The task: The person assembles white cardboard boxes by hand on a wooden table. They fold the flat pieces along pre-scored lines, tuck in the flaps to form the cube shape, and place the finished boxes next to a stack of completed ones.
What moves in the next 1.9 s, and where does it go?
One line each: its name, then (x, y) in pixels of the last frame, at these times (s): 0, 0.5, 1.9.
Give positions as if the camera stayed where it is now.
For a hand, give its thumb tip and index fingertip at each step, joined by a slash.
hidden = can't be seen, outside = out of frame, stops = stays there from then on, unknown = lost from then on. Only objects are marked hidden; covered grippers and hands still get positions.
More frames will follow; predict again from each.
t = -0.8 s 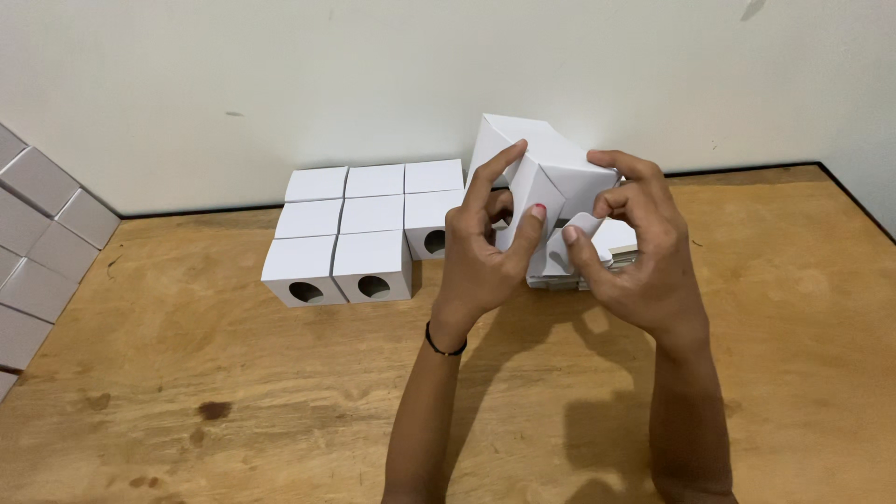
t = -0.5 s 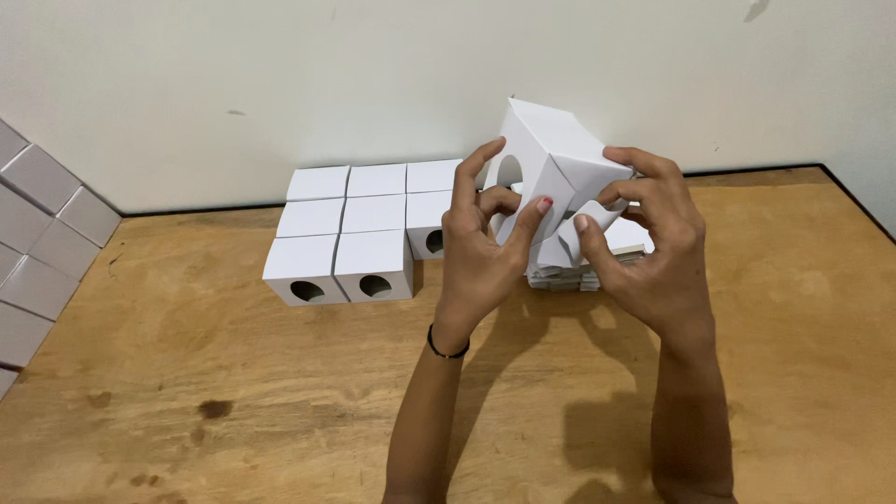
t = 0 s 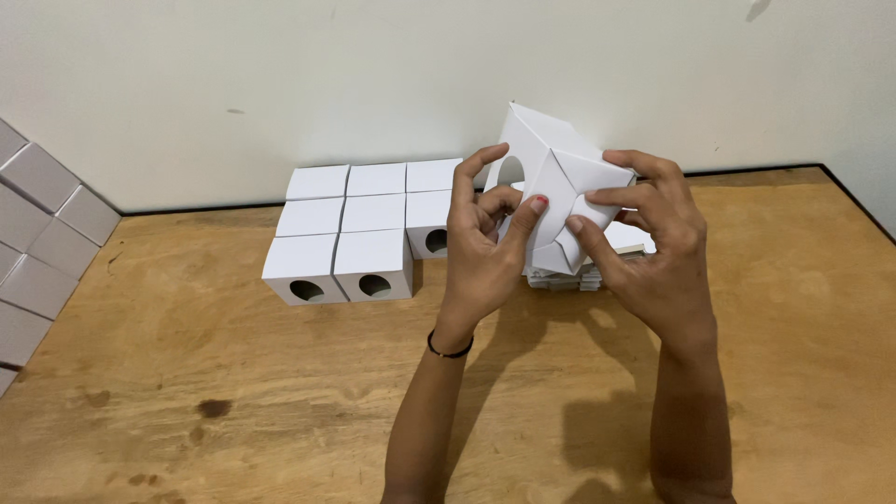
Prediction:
white cardboard box with round window: (557, 185) (570, 201) (556, 141)
left hand: (541, 198)/(505, 150) (544, 196)/(526, 157) (590, 240)/(573, 171)
right hand: (573, 220)/(591, 201) (580, 217)/(597, 192) (625, 206)/(631, 165)

